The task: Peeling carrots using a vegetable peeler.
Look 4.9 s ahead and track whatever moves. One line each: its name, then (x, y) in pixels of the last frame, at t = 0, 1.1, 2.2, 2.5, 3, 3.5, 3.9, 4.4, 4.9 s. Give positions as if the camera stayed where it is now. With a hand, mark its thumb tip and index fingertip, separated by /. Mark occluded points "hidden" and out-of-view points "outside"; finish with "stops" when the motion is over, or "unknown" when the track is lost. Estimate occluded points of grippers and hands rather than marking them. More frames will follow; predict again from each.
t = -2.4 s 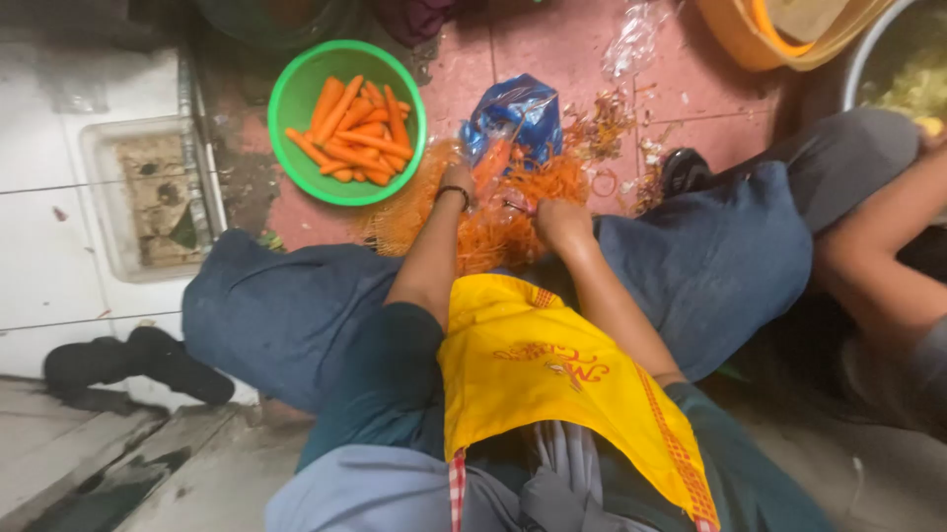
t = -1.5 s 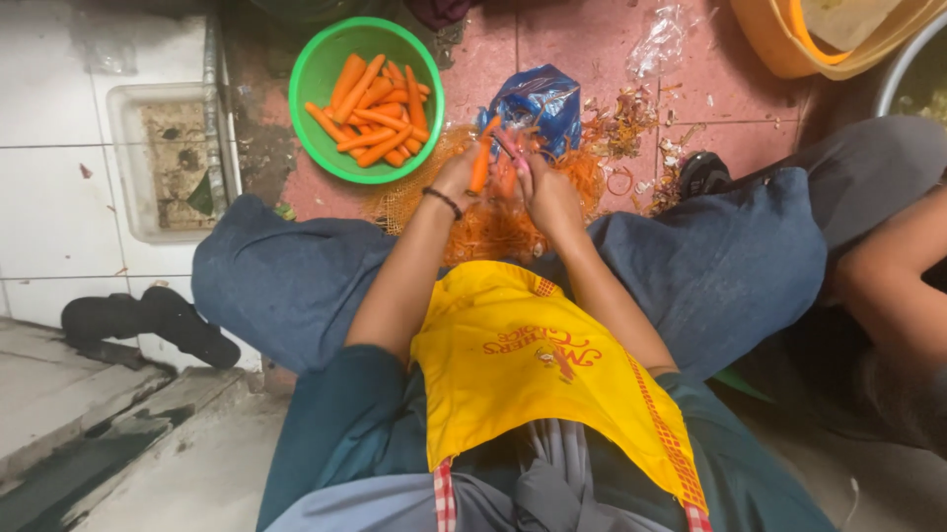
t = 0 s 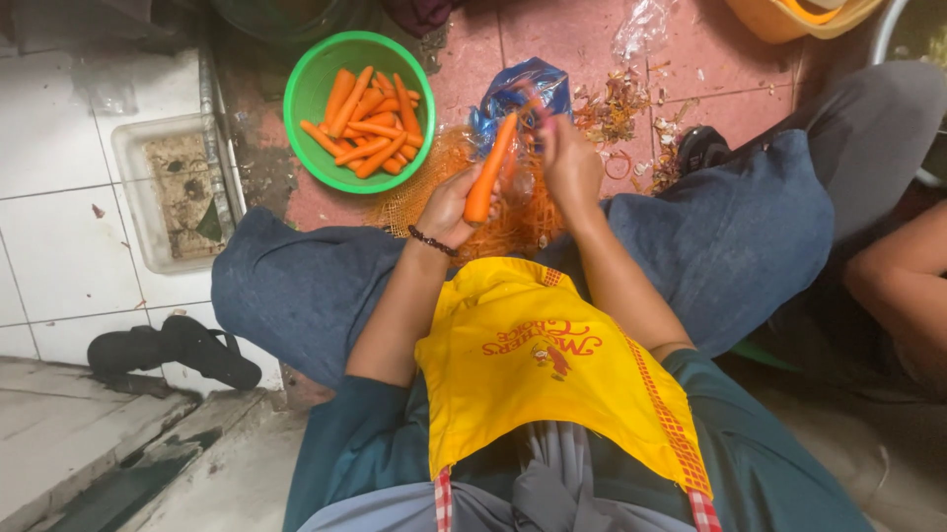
pink vegetable peeler: (536, 106) (474, 171) (473, 175) (526, 115) (503, 134) (468, 190) (508, 147) (479, 164) (458, 201)
long slender carrot: (490, 168) (458, 151) (455, 154) (474, 161) (478, 169) (452, 153) (463, 157) (463, 157) (434, 156)
left hand: (475, 166)/(495, 169) (446, 151)/(461, 144) (445, 156)/(458, 158) (459, 162)/(474, 156) (464, 164)/(480, 157) (437, 155)/(448, 139) (449, 159)/(463, 140) (451, 156)/(464, 144) (421, 159)/(429, 141)
right hand: (538, 132)/(545, 131) (494, 188)/(498, 179) (489, 193)/(493, 184) (538, 142)/(542, 138) (519, 150)/(522, 148) (486, 205)/(492, 196) (519, 162)/(524, 156) (494, 181)/(495, 170) (475, 217)/(480, 205)

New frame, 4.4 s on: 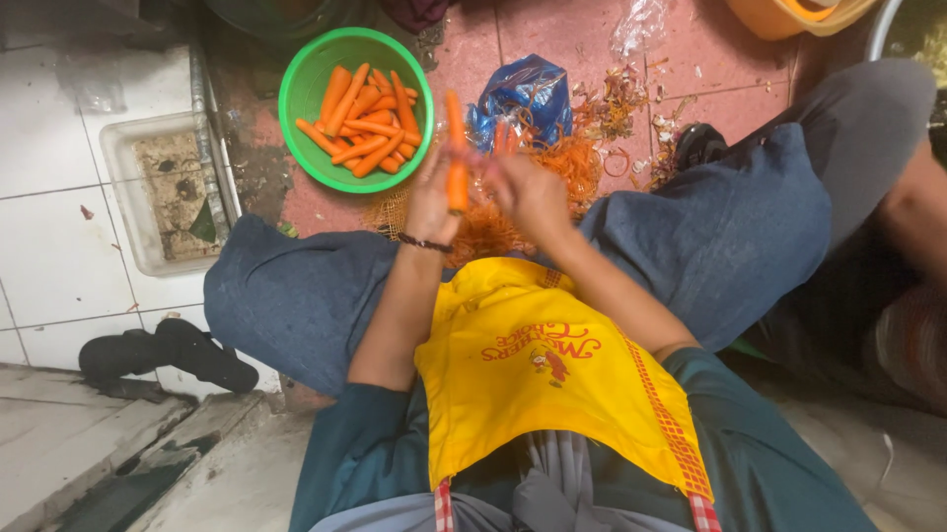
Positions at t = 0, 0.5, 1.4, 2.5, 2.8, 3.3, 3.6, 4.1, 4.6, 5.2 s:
pink vegetable peeler: (473, 160) (453, 197) (457, 195) (508, 123) (450, 194) (512, 129) (483, 161) (478, 164) (477, 166) (474, 174)
long slender carrot: (457, 152) (428, 152) (441, 150) (472, 167) (437, 149) (465, 160) (455, 164) (453, 168) (450, 167) (440, 160)
left hand: (445, 152)/(458, 139) (415, 156)/(423, 137) (430, 153)/(442, 145) (454, 160)/(475, 159) (422, 149)/(438, 147) (455, 156)/(471, 156) (443, 152)/(461, 142) (440, 156)/(457, 147) (436, 155)/(454, 151) (425, 153)/(444, 148)
right hand: (489, 176)/(490, 166) (470, 213)/(475, 201) (472, 207)/(479, 198) (524, 147)/(529, 144) (472, 206)/(476, 196) (526, 162)/(531, 147) (493, 195)/(499, 169) (493, 191)/(491, 169) (495, 195)/(491, 170) (489, 193)/(492, 184)

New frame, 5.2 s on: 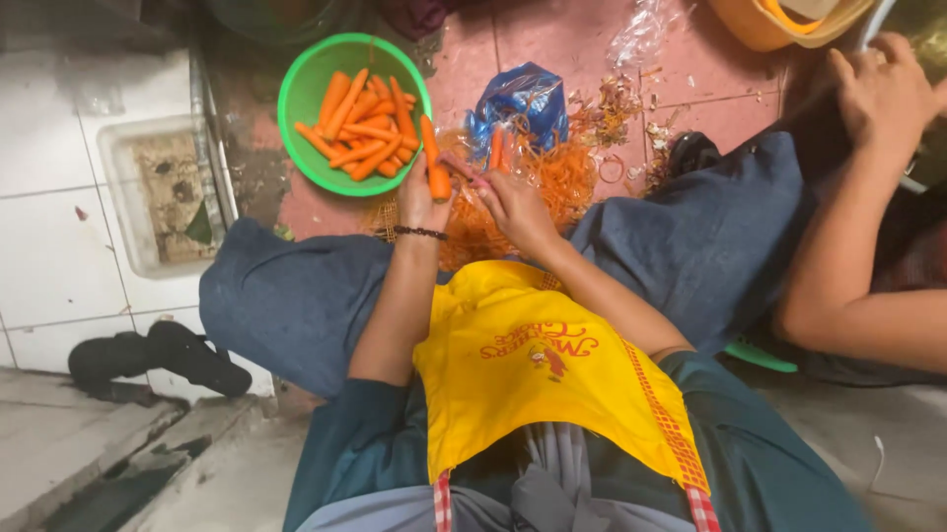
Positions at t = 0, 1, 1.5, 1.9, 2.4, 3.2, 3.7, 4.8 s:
pink vegetable peeler: (466, 171) (446, 195) (497, 121) (461, 174) (445, 195) (460, 174) (447, 201) (514, 135)
long slender carrot: (434, 160) (431, 152) (460, 160) (452, 155) (434, 152) (451, 155) (440, 150) (473, 183)
left hand: (419, 152)/(437, 148) (415, 150)/(429, 143) (444, 152)/(467, 161) (447, 156)/(457, 152) (416, 148)/(435, 139) (438, 155)/(449, 152) (425, 146)/(453, 136) (465, 178)/(481, 171)
right hand: (480, 191)/(484, 182) (468, 211)/(471, 200) (518, 150)/(521, 143) (478, 193)/(479, 184) (467, 209)/(469, 197) (477, 189)/(478, 179) (470, 209)/(470, 199) (529, 141)/(536, 141)

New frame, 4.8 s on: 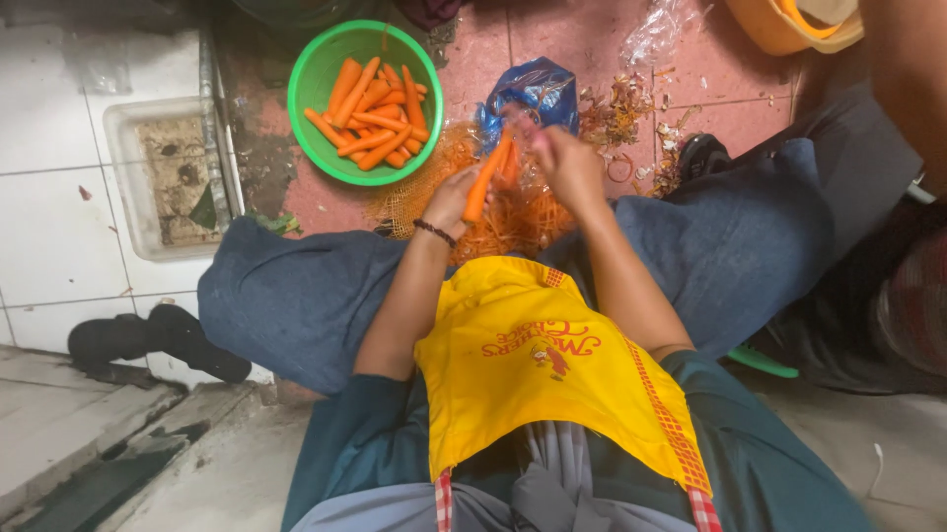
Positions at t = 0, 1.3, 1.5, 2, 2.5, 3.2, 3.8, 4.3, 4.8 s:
pink vegetable peeler: (528, 130) (539, 125) (541, 123) (483, 151) (470, 164) (519, 111) (530, 116) (521, 123) (468, 174)
long slender carrot: (485, 177) (370, 133) stops
thick carrot: (512, 160) (501, 129) (500, 126) (447, 147) (446, 161) (501, 169) (496, 166) (480, 152) (464, 144)
left hand: (475, 171)/(491, 165) (510, 167)/(479, 153) (501, 146)/(473, 139) (437, 135)/(456, 129) (426, 145)/(447, 156) (474, 164)/(495, 148) (472, 163)/(488, 150) (456, 151)/(483, 160) (435, 146)/(450, 144)
right hand: (543, 136)/(550, 136) (542, 149)/(553, 142) (540, 147)/(552, 141) (499, 169)/(500, 163) (485, 184)/(488, 174) (531, 135)/(530, 132) (536, 138)/(541, 136) (538, 141)/(538, 143) (487, 188)/(491, 179)

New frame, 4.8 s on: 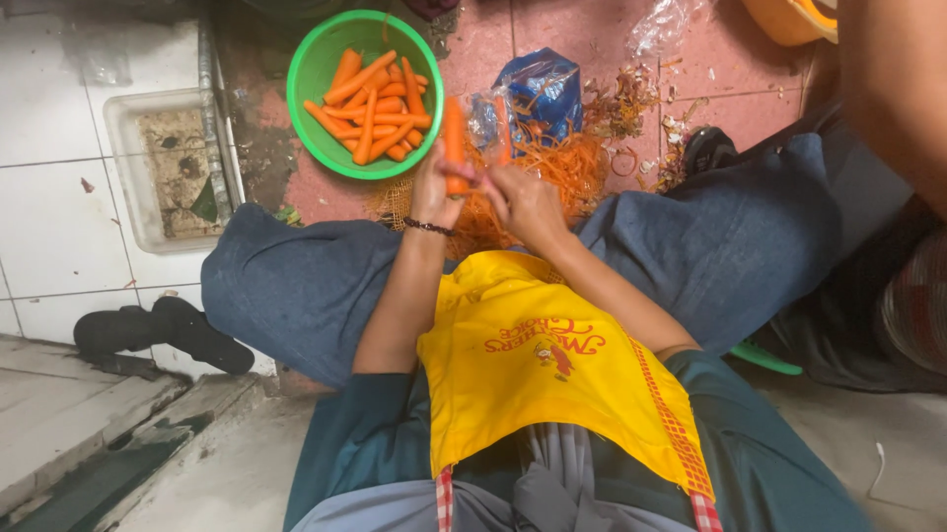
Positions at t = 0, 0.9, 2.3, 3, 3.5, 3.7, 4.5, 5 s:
pink vegetable peeler: (465, 173) (528, 107) (491, 140) (495, 147) (459, 185) (483, 153) (515, 120) (461, 186)
thick carrot: (454, 145) (493, 172) (470, 155) (470, 158) (445, 140) (465, 153) (483, 166) (441, 142)
left hand: (433, 143)/(449, 141) (469, 161)/(490, 151) (454, 144)/(475, 142) (446, 146)/(465, 139) (425, 141)/(444, 136) (444, 146)/(458, 147) (466, 160)/(477, 140) (426, 150)/(437, 133)
right hand: (484, 187)/(489, 177) (537, 129)/(546, 130) (502, 160)/(506, 156) (503, 155)/(506, 150) (477, 201)/(487, 194) (494, 169)/(497, 160) (521, 140)/(521, 138) (478, 199)/(486, 192)

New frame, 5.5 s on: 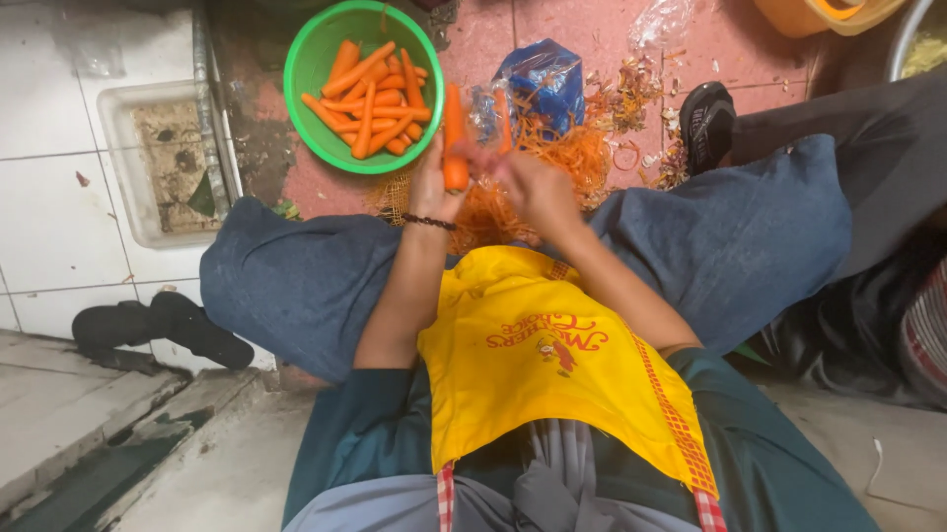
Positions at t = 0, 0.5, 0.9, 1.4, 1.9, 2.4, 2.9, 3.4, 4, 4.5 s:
pink vegetable peeler: (476, 157) (548, 85) (467, 174) (475, 177) (540, 106) (518, 108) (461, 182) (471, 185) (519, 130) (516, 114)
thick carrot: (454, 137) (488, 153) (456, 142) (452, 145) (482, 156) (486, 162) (453, 148) (454, 146) (478, 161) (485, 172)
left hand: (438, 135)/(461, 135) (476, 152)/(495, 145) (436, 139)/(451, 135) (437, 137)/(460, 133) (472, 152)/(491, 141) (475, 155)/(493, 141) (434, 140)/(457, 138) (437, 140)/(459, 137) (462, 144)/(492, 141) (475, 155)/(497, 142)
right hand: (497, 174)/(502, 166) (559, 113)/(564, 118) (486, 189)/(493, 181) (497, 190)/(500, 182) (551, 119)/(557, 125) (532, 127)/(539, 129) (481, 195)/(488, 186) (490, 193)/(493, 185) (532, 147)/(536, 139) (529, 140)/(532, 136)

